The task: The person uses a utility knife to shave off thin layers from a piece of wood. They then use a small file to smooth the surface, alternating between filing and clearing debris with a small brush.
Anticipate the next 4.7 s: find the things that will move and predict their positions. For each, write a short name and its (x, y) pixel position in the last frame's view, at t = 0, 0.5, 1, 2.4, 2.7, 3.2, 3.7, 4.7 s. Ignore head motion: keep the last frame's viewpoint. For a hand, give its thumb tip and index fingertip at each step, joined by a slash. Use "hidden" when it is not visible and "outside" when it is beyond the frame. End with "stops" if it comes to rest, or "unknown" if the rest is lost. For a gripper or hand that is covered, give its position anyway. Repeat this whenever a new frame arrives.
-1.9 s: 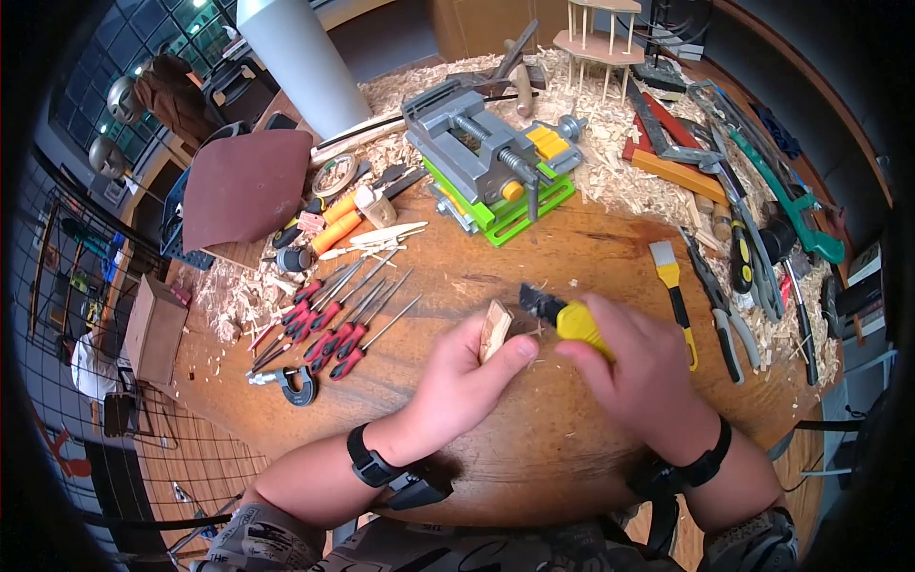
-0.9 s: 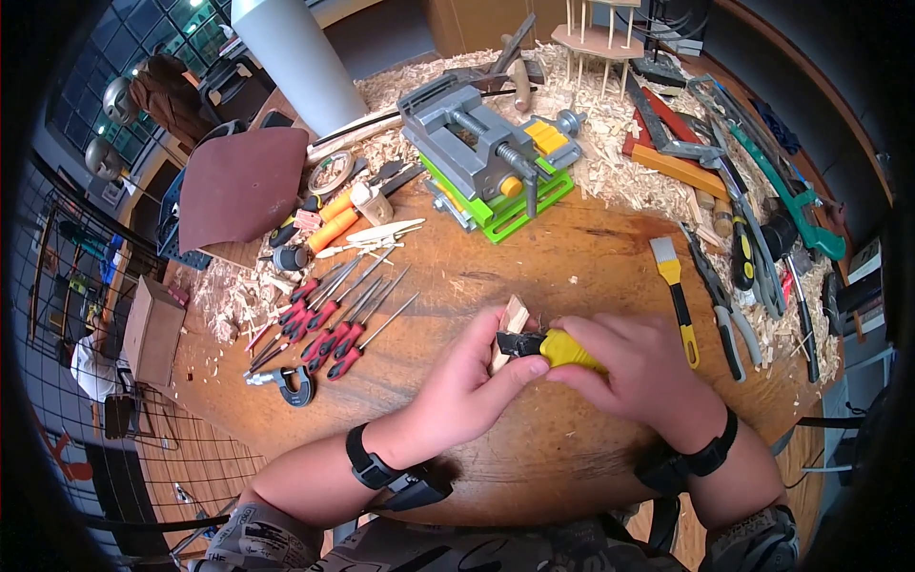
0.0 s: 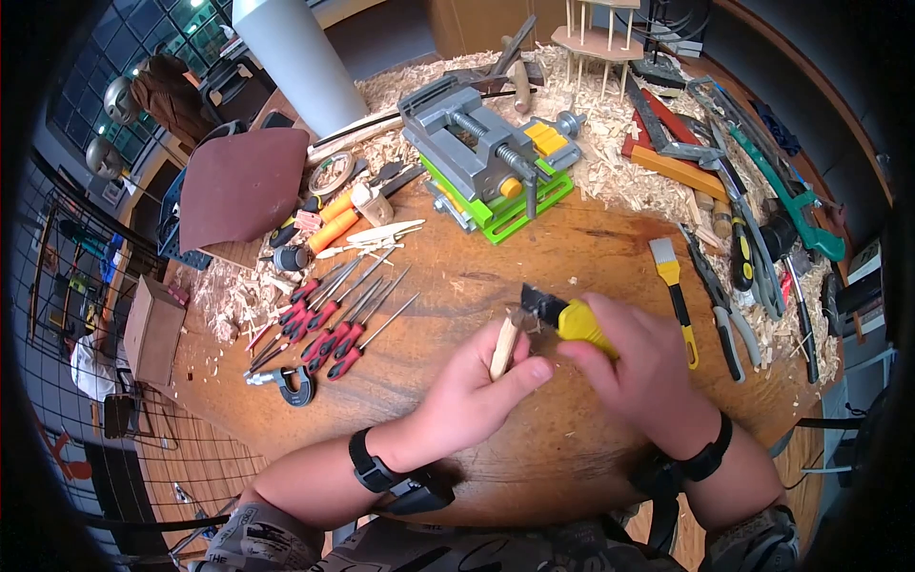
yellow utility knife: (576, 320) (558, 352) (559, 345) (568, 327) (589, 317) (566, 344) (569, 331) (580, 320)
small pale piece of wood: (505, 347) (507, 343) (499, 340) (500, 345) (512, 333) (507, 334) (497, 340) (494, 325)
left hand: (544, 359)/(539, 352) (543, 366)/(536, 344) (546, 354)/(537, 341) (546, 356)/(540, 352) (522, 345)/(534, 342) (534, 353)/(533, 329) (534, 344)/(529, 346) (516, 332)/(514, 333)
right hand: (561, 351)/(585, 305) (550, 381)/(564, 332) (553, 371)/(569, 324) (558, 361)/(578, 309) (572, 349)/(592, 295) (558, 371)/(567, 320) (555, 360)/(576, 309) (564, 348)/(588, 300)

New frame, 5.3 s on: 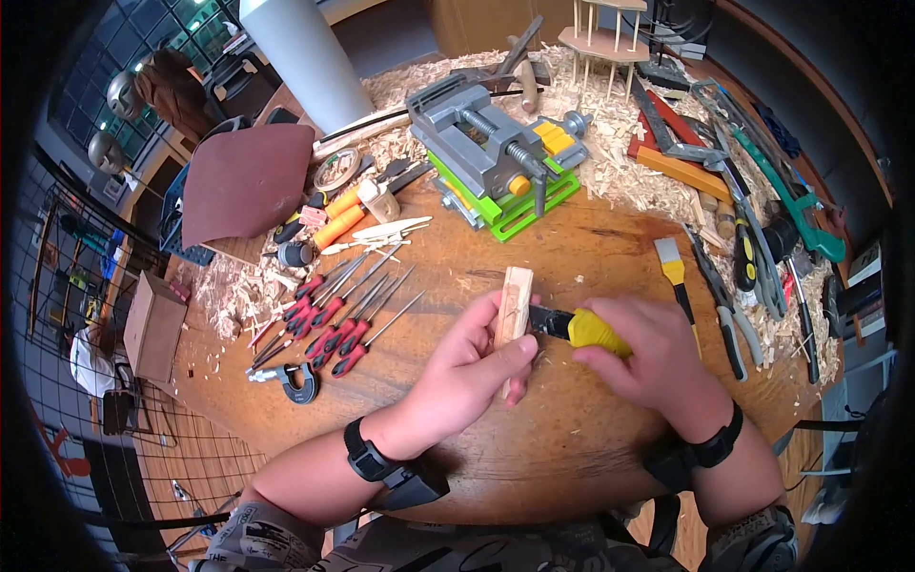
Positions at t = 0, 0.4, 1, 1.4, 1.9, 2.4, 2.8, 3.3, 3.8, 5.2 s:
yellow utility knife: (586, 329) (572, 344) (564, 346) (568, 339) (566, 346) (593, 312) (564, 354) (565, 363) (558, 348) (563, 354)
small pale piece of wood: (513, 310) (523, 315) (519, 320) (514, 324) (516, 321) (507, 317) (515, 321) (524, 327) (516, 325) (523, 322)
left hand: (531, 342)/(534, 299) (551, 368)/(549, 315) (552, 360)/(538, 329) (549, 352)/(541, 331) (551, 355)/(549, 326) (550, 361)/(524, 347) (554, 379)/(538, 340) (559, 376)/(541, 349) (554, 356)/(541, 345) (551, 368)/(550, 329)
right hand: (574, 356)/(589, 307) (566, 372)/(576, 326) (560, 374)/(573, 324) (558, 368)/(576, 318) (559, 375)/(575, 327) (576, 341)/(598, 299) (558, 381)/(570, 335) (563, 386)/(578, 352) (554, 376)/(572, 331) (561, 380)/(570, 336)

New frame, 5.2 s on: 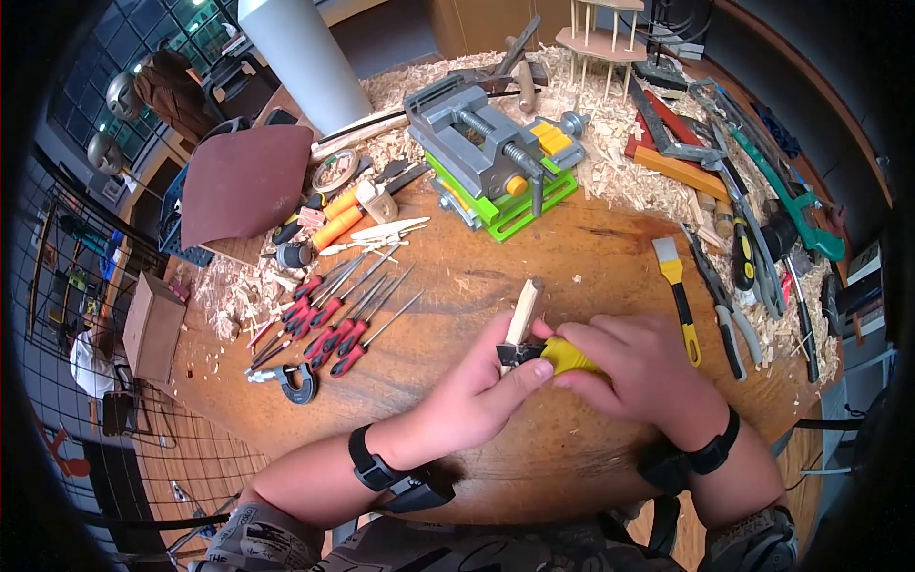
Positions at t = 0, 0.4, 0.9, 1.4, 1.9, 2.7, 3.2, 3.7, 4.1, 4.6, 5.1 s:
yellow utility knife: (560, 353) (560, 345) (573, 328) (564, 347) (566, 340) (566, 342) (601, 302) (565, 349) stops
left hand: (549, 367)/(548, 329) (546, 351)/(544, 346) (543, 356)/(547, 329) (538, 354)/(543, 328) (540, 347)/(538, 340) (537, 351)/(535, 346) (520, 337)/(530, 318) (543, 370)/(542, 323) (547, 359)/(544, 330) (545, 355)/(542, 353) (545, 353)/(538, 351)
right hand: (559, 379)/(567, 335) (562, 370)/(574, 323) (567, 358)/(584, 310) (559, 373)/(571, 327) (561, 367)/(574, 320) (560, 371)/(572, 323) (588, 330)/(609, 284) (561, 377)/(570, 330) (561, 373)/(571, 326) stops

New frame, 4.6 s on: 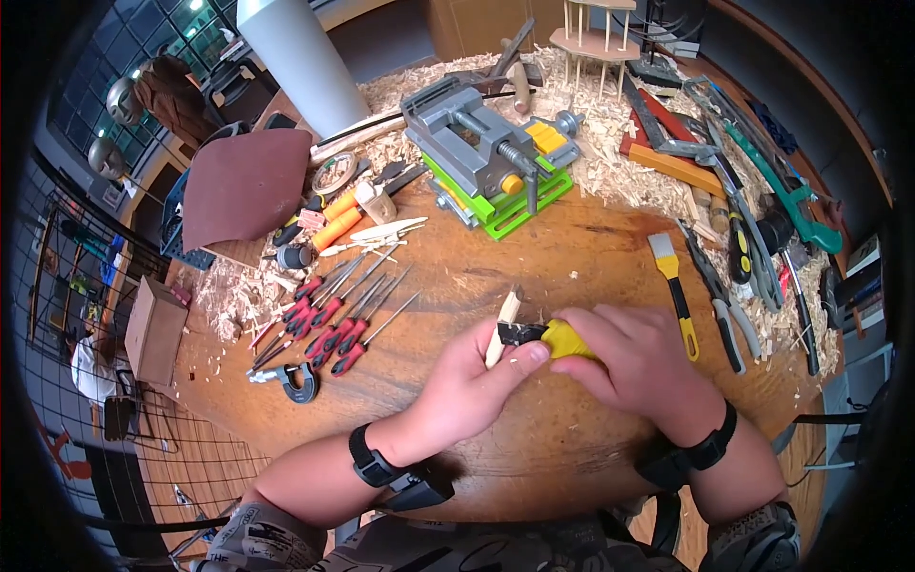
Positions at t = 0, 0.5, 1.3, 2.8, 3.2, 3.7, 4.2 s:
yellow utility knife: (560, 339) (561, 338) (563, 343) (569, 347) (591, 318) (567, 345) (561, 346)
small pale piece of wood: (503, 327) (508, 326) (509, 327) (526, 323) (519, 323) (521, 315) (519, 315)
left hand: (542, 349)/(539, 348) (542, 348)/(535, 346) (548, 361)/(538, 373) (531, 377)/(540, 356) (541, 365)/(539, 344) (546, 362)/(532, 317) (545, 363)/(527, 317)
right hand: (558, 366)/(568, 317) (559, 366)/(568, 317) (560, 371)/(566, 324) (569, 372)/(573, 325) (580, 348)/(588, 301) (568, 368)/(575, 330) (562, 371)/(568, 330)

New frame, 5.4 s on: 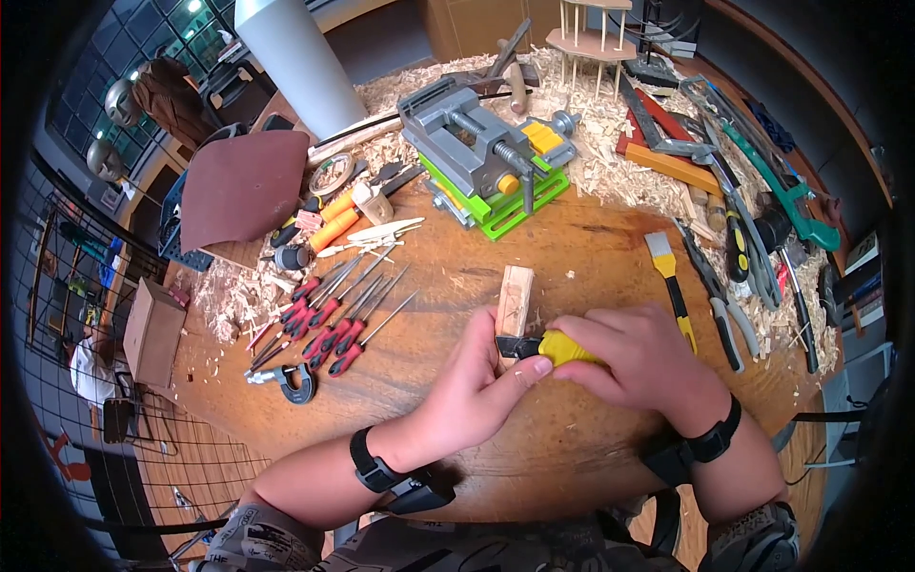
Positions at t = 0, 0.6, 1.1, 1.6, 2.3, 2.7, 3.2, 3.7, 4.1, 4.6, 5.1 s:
yellow utility knife: (558, 347) (557, 341) (567, 334) (559, 347) (576, 315) (557, 344) (558, 342) (555, 357) (563, 332) (567, 328) (555, 353)
small pale piece of wood: hidden (513, 316) (499, 309) (512, 311) (487, 302) (505, 309) (508, 316) (510, 312) (501, 318) (518, 296) (514, 303)
right hand: (560, 374)/(564, 330) (558, 365)/(566, 319) (566, 358)/(571, 313) (558, 372)/(563, 327) (566, 343)/(578, 298) (555, 371)/(562, 327) (554, 370)/(562, 324) (556, 380)/(561, 342) (561, 357)/(570, 310) (564, 354)/(572, 311) (556, 376)/(566, 340)

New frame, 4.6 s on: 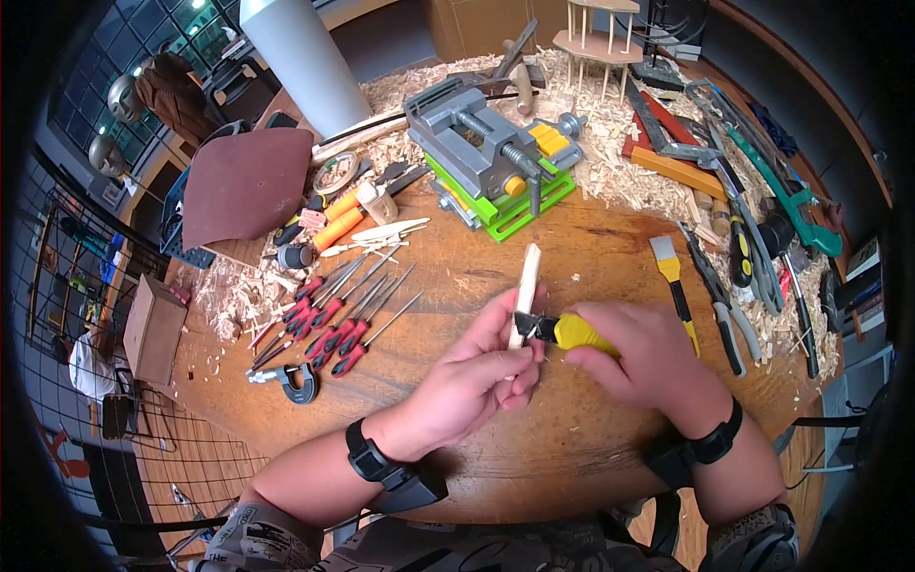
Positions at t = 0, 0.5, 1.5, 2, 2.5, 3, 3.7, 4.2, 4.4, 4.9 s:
yellow utility knife: (573, 332) (561, 356) (561, 337) (557, 354) (552, 341) (560, 352) (555, 340) (558, 352) (621, 275) (582, 341)
small pale piece of wood: (525, 299) (521, 306) (517, 314) (517, 302) (512, 302) (520, 305) (521, 305) (517, 302) (536, 324) (514, 326)
left hand: (530, 363)/(543, 291) (546, 381)/(552, 309) (547, 350)/(539, 334) (546, 363)/(546, 315) (542, 347)/(547, 318) (554, 374)/(551, 308) (547, 359)/(546, 315) (541, 343)/(544, 321) (547, 360)/(544, 326) (512, 326)/(512, 297)
right hand: (570, 357)/(578, 315) (561, 379)/(571, 344) (556, 366)/(571, 319) (555, 382)/(563, 341) (551, 364)/(565, 326) (563, 373)/(573, 336) (554, 368)/(566, 326) (557, 367)/(567, 321) (600, 309)/(613, 270) (564, 370)/(572, 357)

